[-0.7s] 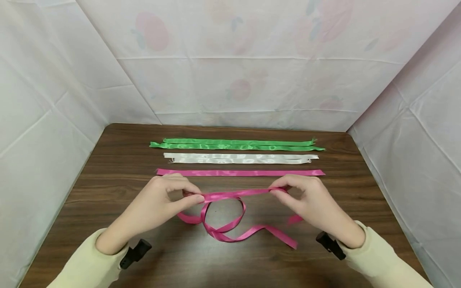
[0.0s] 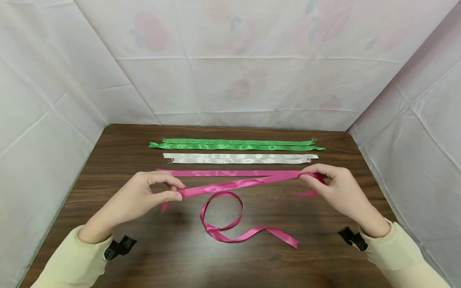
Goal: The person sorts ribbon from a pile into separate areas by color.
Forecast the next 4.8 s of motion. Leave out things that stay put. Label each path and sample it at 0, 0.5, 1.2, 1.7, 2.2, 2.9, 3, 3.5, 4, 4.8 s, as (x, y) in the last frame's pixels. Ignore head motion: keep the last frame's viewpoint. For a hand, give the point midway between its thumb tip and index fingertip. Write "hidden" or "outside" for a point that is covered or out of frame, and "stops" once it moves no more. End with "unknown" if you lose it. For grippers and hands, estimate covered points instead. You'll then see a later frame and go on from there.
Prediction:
left hand: (176, 196) (165, 191) (146, 181) (145, 181) (146, 181) (146, 179) (146, 178) (145, 178) (140, 174) (165, 179)
right hand: (295, 180) (310, 174) (321, 176) (318, 181) (318, 182) (319, 179) (319, 179) (320, 180) (326, 178) (301, 175)

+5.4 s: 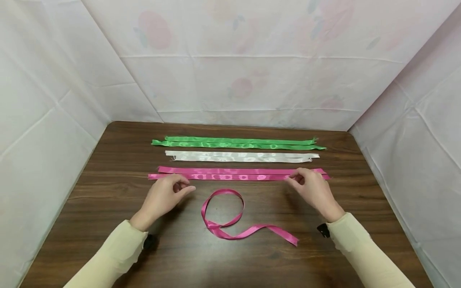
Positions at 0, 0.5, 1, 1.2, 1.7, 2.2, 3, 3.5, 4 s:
pink satin ribbon: (205, 219) (205, 219) (205, 217) (218, 197) (231, 196) (233, 190) (238, 184) stops
left hand: (184, 189) (201, 197) (209, 202) (209, 203) (205, 201) (195, 196) (168, 187) (158, 181) (157, 182)
right hand: (282, 180) (257, 189) (236, 203) (237, 204) (250, 199) (272, 190) (304, 181) (309, 182) (309, 184)

